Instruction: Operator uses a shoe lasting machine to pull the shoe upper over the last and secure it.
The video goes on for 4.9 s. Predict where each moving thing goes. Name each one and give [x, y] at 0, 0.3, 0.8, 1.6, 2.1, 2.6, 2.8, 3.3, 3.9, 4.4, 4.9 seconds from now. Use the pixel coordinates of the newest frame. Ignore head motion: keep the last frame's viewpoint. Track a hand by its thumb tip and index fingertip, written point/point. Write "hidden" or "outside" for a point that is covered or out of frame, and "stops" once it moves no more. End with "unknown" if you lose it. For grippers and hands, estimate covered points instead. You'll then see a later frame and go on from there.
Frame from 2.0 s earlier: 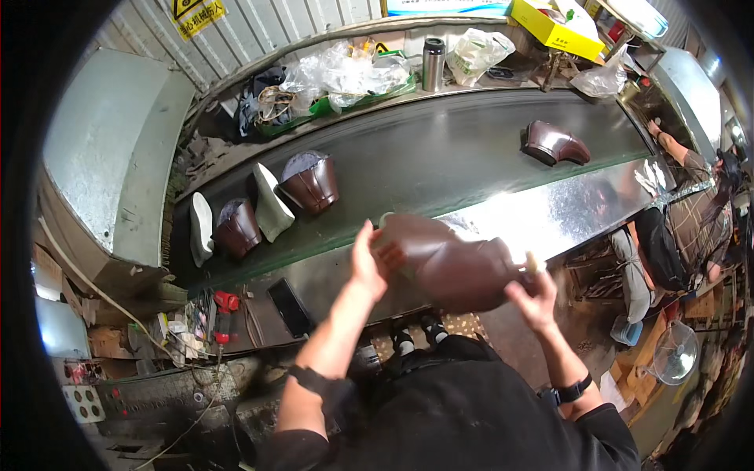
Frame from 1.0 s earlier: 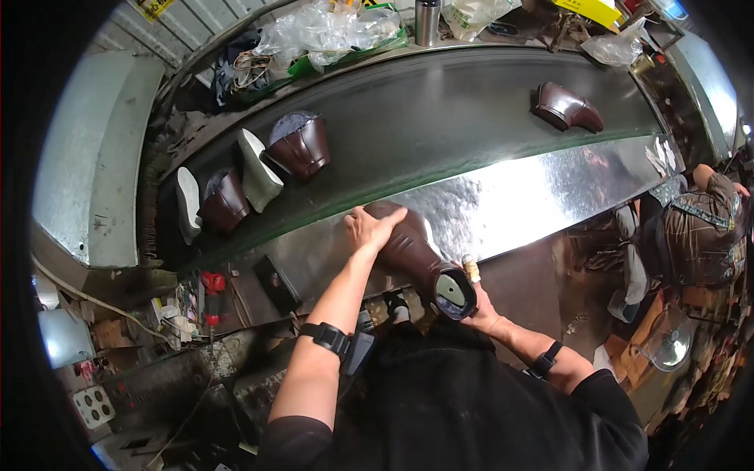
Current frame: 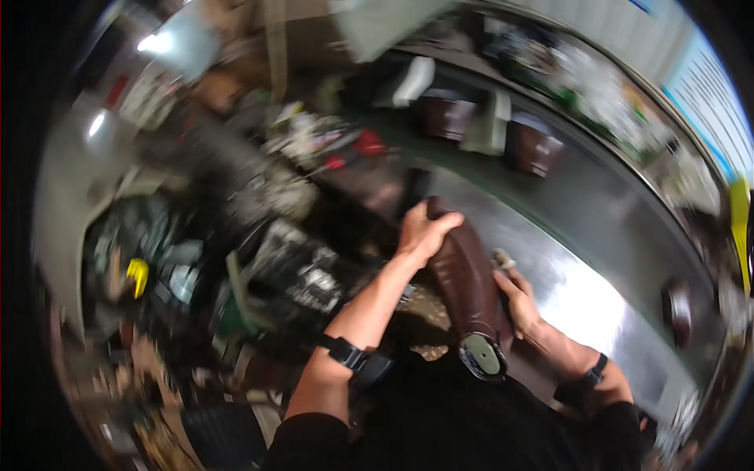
brown leather boot on a last: [467, 286] [320, 318] [182, 335] [187, 303] [195, 301] [192, 302] [194, 310] stops
brown leather boot on a last: hidden hidden hidden hidden hidden hidden [312, 381] [312, 381] [312, 381] [306, 382] [231, 406]
left hand: [459, 217]/[451, 211] [284, 236]/[295, 236] [185, 336]/[194, 325] [195, 311]/[204, 304] [205, 310]/[214, 302] [204, 309]/[215, 301] [222, 348]/[220, 348] [290, 390]/[289, 385] [278, 376]/[279, 372] [300, 402]/[296, 400] [221, 422]/[201, 407]
right hand: [499, 271]/[498, 267] [367, 281]/[366, 261] [221, 299]/[224, 301] [223, 282]/[223, 280] [222, 279]/[223, 273] [216, 278]/[220, 278] [263, 245]/[272, 231] [359, 248]/[361, 241] [374, 269]/[375, 272] [365, 256]/[368, 255] [311, 246]/[316, 236]

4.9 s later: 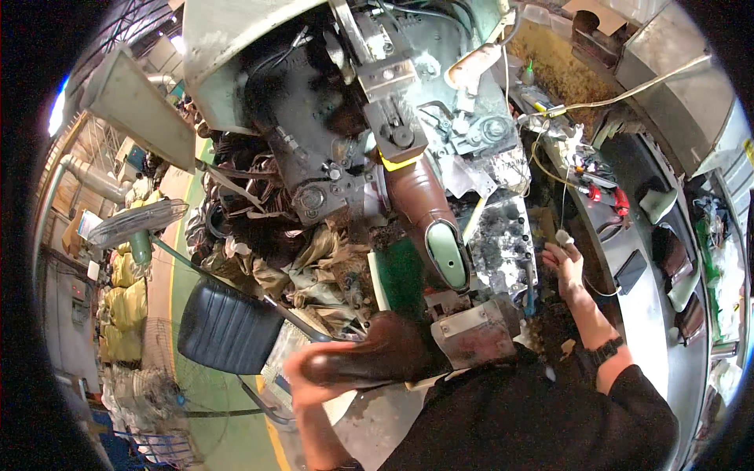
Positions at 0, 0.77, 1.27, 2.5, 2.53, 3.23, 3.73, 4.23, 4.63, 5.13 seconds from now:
brown leather boot on a last: [424, 218] [424, 218] [424, 218] [424, 218] [424, 218] [424, 218] [434, 234] [616, 330] [625, 365] [708, 401]
brown leather boot on a last: [371, 357] [578, 323] [652, 366] [659, 399] [662, 403] [686, 438] stops
left hand: [356, 378]/[334, 343] [586, 281]/[617, 249] [710, 333]/[707, 320] [690, 354]/[686, 354] [685, 356]/[682, 353] [406, 239]/[352, 238] [453, 267]/[418, 254] [553, 312]/[569, 313] [589, 335]/[596, 347] [585, 340]/[578, 328]
right hand: [555, 245]/[556, 238] [632, 338]/[603, 315] [655, 387]/[648, 370] [679, 421]/[671, 411] [684, 424]/[680, 417] [680, 389]/[684, 392] [621, 320]/[627, 299] [661, 342]/[676, 298] [672, 378]/[686, 352] unknown

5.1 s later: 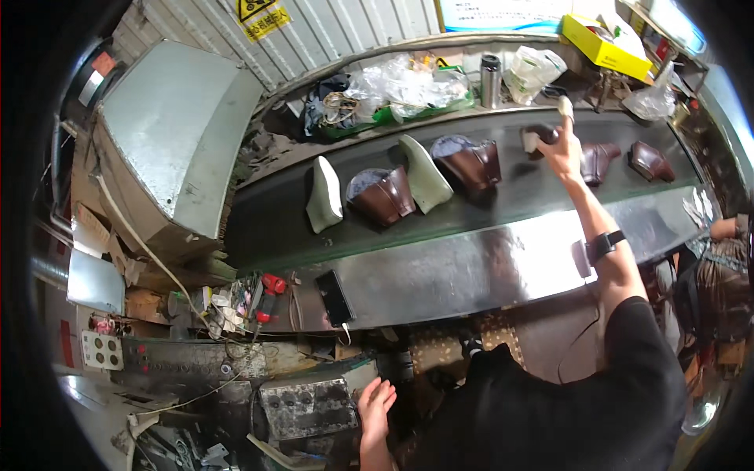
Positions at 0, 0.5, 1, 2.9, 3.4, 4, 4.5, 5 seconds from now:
brown leather boot on a last: [544, 141] [563, 159] stops
brown leather boot upper: [468, 164] [476, 162] [524, 249] [487, 272] [488, 293] [457, 304] [325, 438] outside
pale green shoe last: [425, 175] [425, 175] [425, 175] [503, 315] [511, 334] [484, 355] [373, 466] outside
left hand: [385, 386]/[379, 379] [365, 374]/[354, 364] [465, 204]/[429, 194] [465, 217]/[460, 223] [484, 253]/[458, 245] [428, 253]/[421, 256] [249, 432]/[259, 426] outside
right hand: [542, 140]/[566, 111] [494, 174]/[519, 178] [556, 298]/[570, 276] [484, 338]/[526, 300] [501, 357]/[516, 315] [483, 292]/[491, 269] [321, 413]/[310, 401] outside

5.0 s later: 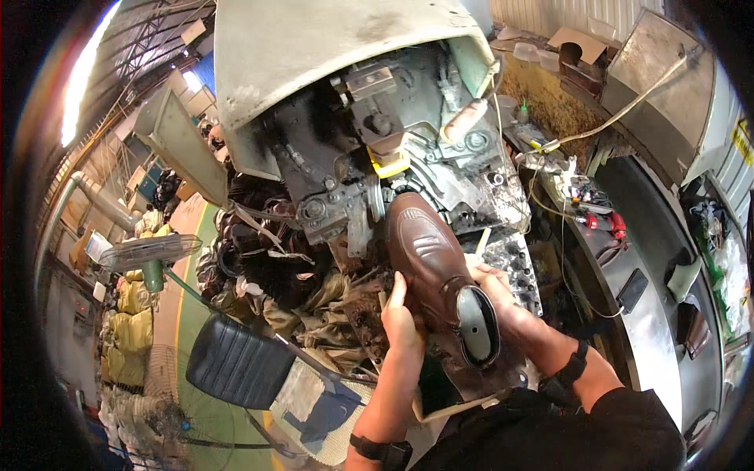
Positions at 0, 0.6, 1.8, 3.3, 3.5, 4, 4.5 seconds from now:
brown leather boot upper: [436, 271] [429, 244] [434, 252] stops
brown leather boot upper: [692, 329] [692, 329] [692, 329] [692, 329] [692, 329] [693, 362] [681, 421]
pale green shoe last: [475, 324] [456, 292] [452, 285] stops
pale green shoe last: [682, 279] [682, 279] [682, 279] [682, 279] [682, 279] [682, 279] [696, 305]
left hand: [396, 273]/[416, 268] [405, 250]/[421, 248] [358, 296]/[367, 298] [357, 277]/[351, 265] [501, 260]/[495, 248] [639, 305]/[639, 299] [686, 336]/[682, 305]
right hand: [466, 266]/[459, 265] [458, 251]/[452, 243] [502, 255]/[502, 250] [619, 347]/[629, 342] [663, 374]/[670, 381] [688, 398]/[687, 386] [648, 469]/[646, 469]

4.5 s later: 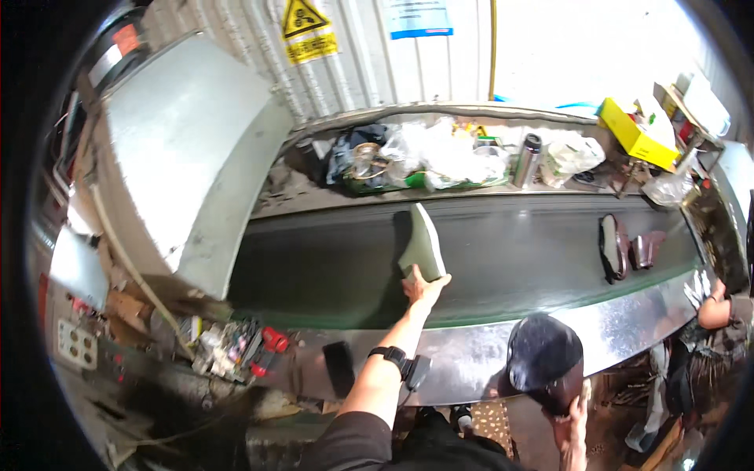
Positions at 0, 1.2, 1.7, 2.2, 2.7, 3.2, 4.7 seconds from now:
brown leather boot upper: [547, 359] [536, 364] [478, 358] [474, 377] [467, 384] [401, 442] outside
pale green shoe last: [422, 246] hidden [496, 402] [502, 416] [498, 423] [463, 465] outside
left hand: [450, 277]/[412, 263] [468, 337]/[478, 338] [451, 307]/[447, 309] [455, 332]/[433, 334] [447, 342]/[440, 344] [352, 401]/[346, 397] outside
right hand: [580, 397]/[582, 382] [576, 377]/[591, 352] [479, 418]/[527, 385] [496, 436]/[510, 392] [498, 445]/[509, 394] [419, 421]/[409, 396] outside

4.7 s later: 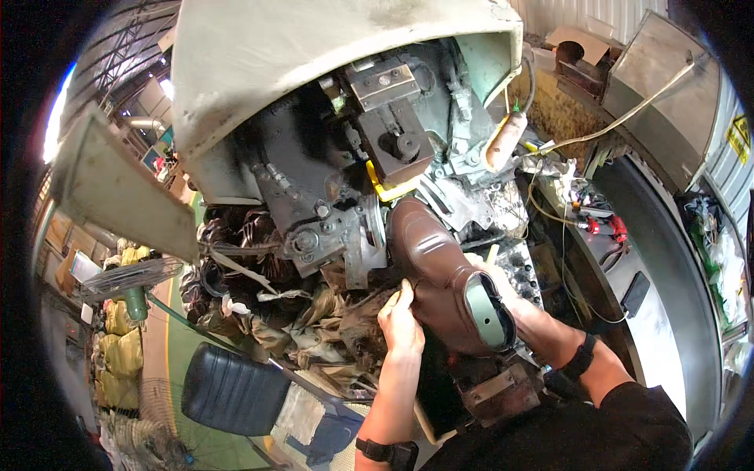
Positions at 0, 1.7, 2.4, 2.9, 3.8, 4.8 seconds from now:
brown leather boot upper: hidden hidden hidden hidden [394, 449] [684, 357]
pale green shoe last: [485, 313] [475, 327] stops
left hand: [405, 282]/[415, 281] [385, 401]/[383, 396] [420, 353]/[418, 341] [468, 353]/[455, 330] [360, 420]/[323, 349] [618, 361]/[616, 336]
right hand: [461, 266]/[453, 262] [557, 304]/[554, 304] [557, 310]/[565, 301] [569, 318]/[573, 314] [522, 419]/[524, 345] [703, 366]/[699, 361]

